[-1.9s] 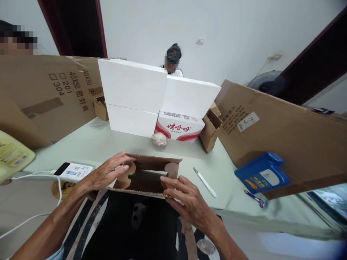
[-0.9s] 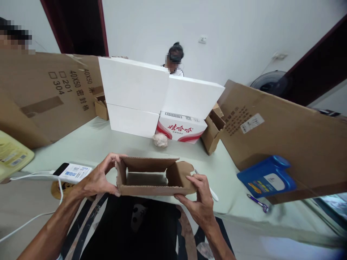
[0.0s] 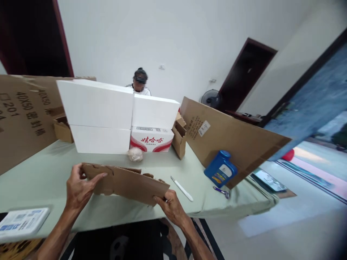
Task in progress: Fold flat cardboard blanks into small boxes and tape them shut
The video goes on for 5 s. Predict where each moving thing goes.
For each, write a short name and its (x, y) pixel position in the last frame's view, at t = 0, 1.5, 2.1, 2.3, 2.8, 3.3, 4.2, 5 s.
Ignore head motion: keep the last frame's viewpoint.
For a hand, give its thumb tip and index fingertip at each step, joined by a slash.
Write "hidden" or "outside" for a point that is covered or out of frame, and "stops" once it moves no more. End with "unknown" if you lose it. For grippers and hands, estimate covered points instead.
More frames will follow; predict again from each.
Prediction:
small brown cardboard box: (126, 183) (191, 144) (184, 141) (186, 140) (190, 137) stops
right hand: (156, 195)/(161, 204) (187, 153)/(191, 151) (181, 148)/(184, 146) unknown

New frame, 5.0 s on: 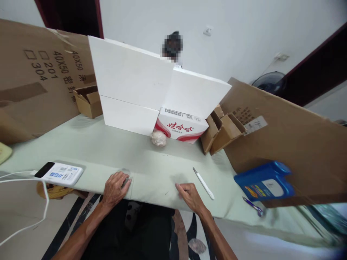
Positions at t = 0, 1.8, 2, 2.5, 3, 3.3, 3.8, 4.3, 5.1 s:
small brown cardboard box: (88, 102) (80, 111) (75, 122) (140, 170) (147, 185) (144, 182) (151, 182) (154, 181) (149, 173)
left hand: (130, 179)/(130, 179) (75, 111)/(72, 109) (66, 123)/(69, 123) (108, 178)/(113, 182) (107, 194)/(117, 190) (109, 184)/(107, 158) (127, 175)/(128, 153) (121, 208)/(125, 165) (128, 188)/(127, 155)
right hand: (178, 182)/(184, 196) (181, 182)/(188, 194) (181, 182)/(187, 194) (173, 185)/(177, 179) unknown

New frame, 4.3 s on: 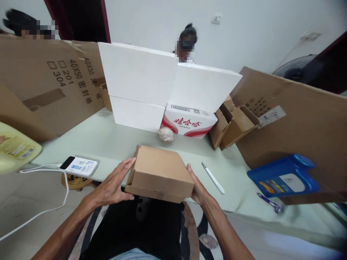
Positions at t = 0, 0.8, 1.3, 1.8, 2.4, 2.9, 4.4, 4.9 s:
small brown cardboard box: (161, 174) (155, 165) (154, 164) (154, 165) (154, 165) (153, 166) (151, 170) (151, 170)
white craft knife: (213, 178) (213, 178) (212, 175) (198, 166) (172, 165) (169, 162) (206, 183) (206, 183)
left hand: (132, 196)/(133, 158) (137, 179)/(135, 149) (139, 180)/(136, 155) (138, 178)/(133, 163) (137, 180)/(136, 166) (137, 181)/(136, 167) (139, 166)/(142, 159) (137, 164)/(141, 158)
right hand: (186, 162)/(173, 168) (187, 168)/(186, 172) (211, 177)/(213, 176) (201, 168)/(196, 168) (179, 165)/(178, 168) (173, 162)/(179, 166) (167, 177)/(171, 161) (166, 177)/(171, 164)

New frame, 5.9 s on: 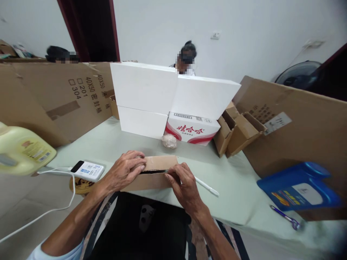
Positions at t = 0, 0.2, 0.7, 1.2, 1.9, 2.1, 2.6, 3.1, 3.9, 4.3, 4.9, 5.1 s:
left hand: (143, 165)/(148, 164) (150, 170)/(153, 168) (153, 166)/(154, 173) (151, 168)/(151, 175) (145, 159)/(140, 163) (150, 161)/(145, 164) (151, 160)/(148, 164) (148, 164)/(147, 165) (146, 165)/(150, 160) (146, 169)/(147, 170) (149, 165)/(150, 172) (150, 164)/(149, 172)
right hand: (168, 172)/(168, 177) (166, 169)/(165, 175) (164, 168)/(162, 174) (164, 167)/(162, 173) (164, 174)/(163, 180) (163, 176)/(163, 182) (163, 175)/(163, 182) (161, 176)/(162, 182) (160, 178)/(157, 165) (160, 170)/(159, 169) stops

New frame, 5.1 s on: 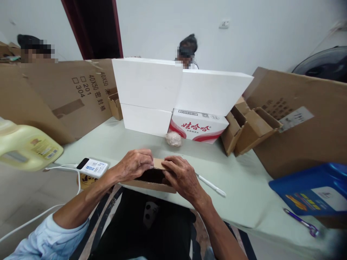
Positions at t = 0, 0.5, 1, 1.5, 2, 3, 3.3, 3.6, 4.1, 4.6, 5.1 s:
strip of clear tape: (153, 165) (147, 153) (147, 146) (159, 149) (167, 153) (162, 154) (164, 153) (168, 157) (186, 146) (175, 139) (174, 139)
left hand: (153, 164)/(152, 171) (150, 153)/(147, 157) (146, 141)/(143, 144) (154, 143)/(153, 148) (159, 147)/(161, 153) (160, 147)/(163, 156) (161, 148)/(164, 156) (165, 164)/(166, 162) (151, 178)/(162, 168) stops
right hand: (165, 169)/(161, 166) (164, 174)/(160, 170) (161, 177)/(160, 170) (162, 172)/(160, 166) (163, 167)/(168, 152) (166, 157)/(165, 149) (167, 151)/(165, 154) (174, 153)/(172, 158) (189, 147)/(187, 151) (178, 139)/(176, 141) (175, 141)/(173, 140)

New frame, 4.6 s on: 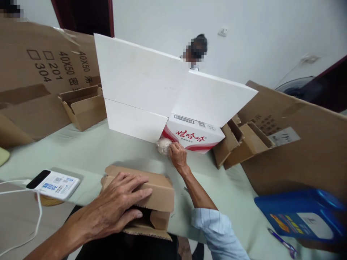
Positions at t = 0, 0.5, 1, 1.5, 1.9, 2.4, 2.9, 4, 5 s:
crumpled ball of tape: (164, 147) (162, 146) (162, 146) (163, 147) (163, 146) (163, 146) (163, 146) (163, 150) (168, 162)
left hand: (136, 208)/(152, 192) (136, 207)/(152, 192) (135, 204)/(152, 191) (135, 205)/(152, 191) (135, 205)/(152, 191) (135, 205)/(152, 191) (136, 206)/(152, 192) (126, 201)/(147, 185) (122, 176)/(130, 179)
right hand: (170, 147)/(167, 149) (166, 148)/(164, 147) (167, 146)/(165, 146) (168, 146)/(167, 147) (163, 149)/(167, 142) (168, 146)/(167, 142) (167, 147)/(167, 141) (166, 155)/(166, 143) (149, 230)/(154, 213)

